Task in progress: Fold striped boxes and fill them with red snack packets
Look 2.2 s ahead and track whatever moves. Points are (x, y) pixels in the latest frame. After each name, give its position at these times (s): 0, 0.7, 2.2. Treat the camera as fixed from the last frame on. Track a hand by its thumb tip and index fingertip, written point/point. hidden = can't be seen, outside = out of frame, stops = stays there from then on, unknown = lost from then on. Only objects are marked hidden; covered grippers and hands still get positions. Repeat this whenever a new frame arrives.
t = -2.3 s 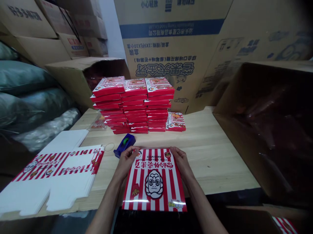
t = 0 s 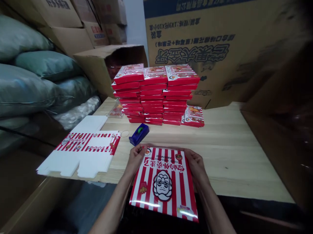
left hand: (150, 147)/(148, 149) (152, 146)/(152, 149) (146, 135)/(145, 136)
right hand: (184, 149)/(180, 151) (170, 154)/(168, 152) (171, 154)/(167, 153)

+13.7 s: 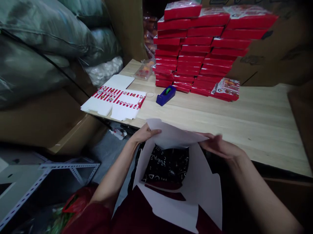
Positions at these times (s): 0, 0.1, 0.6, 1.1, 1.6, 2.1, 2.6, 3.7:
striped folding box with white interior: (174, 174) (173, 175) (177, 178) (176, 175) (181, 179) (184, 182) (185, 181) (175, 171)
left hand: (163, 131)/(163, 129) (163, 133)/(164, 132) (158, 138)/(165, 121) (152, 150)/(157, 130) (162, 152)/(154, 133) (162, 154)/(150, 133) (167, 164)/(146, 140) unknown
right hand: (208, 134)/(183, 137) (201, 128)/(180, 136) (184, 165)/(169, 135) (183, 145)/(173, 135) (180, 147)/(172, 136) (165, 153)/(155, 133) (156, 148)/(150, 151) (200, 172)/(207, 154)

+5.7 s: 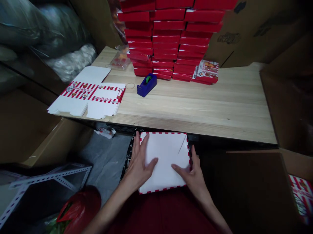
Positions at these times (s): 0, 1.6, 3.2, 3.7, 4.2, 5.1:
striped folding box with white interior: (164, 162) (176, 76) stops
bunch of red snack packets: (137, 7) (137, 7) outside outside (109, 87) (118, 107)
left hand: (157, 157)/(148, 134) (224, 154)/(242, 144) outside outside (109, 106)/(114, 96) (108, 115)/(107, 84)
right hand: (175, 163)/(194, 147) (213, 118)/(203, 114) outside outside (115, 92)/(134, 72) (136, 118)/(129, 94)

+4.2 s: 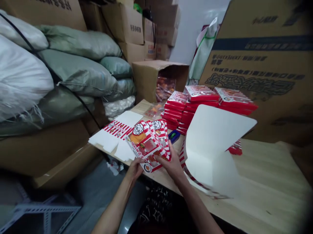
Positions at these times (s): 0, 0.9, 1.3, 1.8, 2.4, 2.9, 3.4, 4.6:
striped folding box with white interior: (210, 159) (210, 159) (210, 159) (203, 161) (199, 164) (200, 160) (201, 161) (203, 157)
bunch of red snack packets: (149, 144) (151, 162) (156, 159) (269, 149) (236, 158) (205, 156) (202, 156) (202, 153)
left hand: (145, 161)/(149, 149) (140, 166)/(148, 142) (142, 161)/(154, 141) (227, 163)/(236, 126) (203, 158)/(226, 143) (190, 161)/(205, 145) (194, 155)/(209, 148) (180, 95)/(175, 98)
right hand: (156, 155)/(170, 137) (162, 176)/(162, 154) (179, 186)/(186, 164) (227, 180)/(231, 163) (231, 181)/(245, 164) (223, 182)/(235, 160) (220, 183)/(227, 159) (260, 166)/(262, 154)

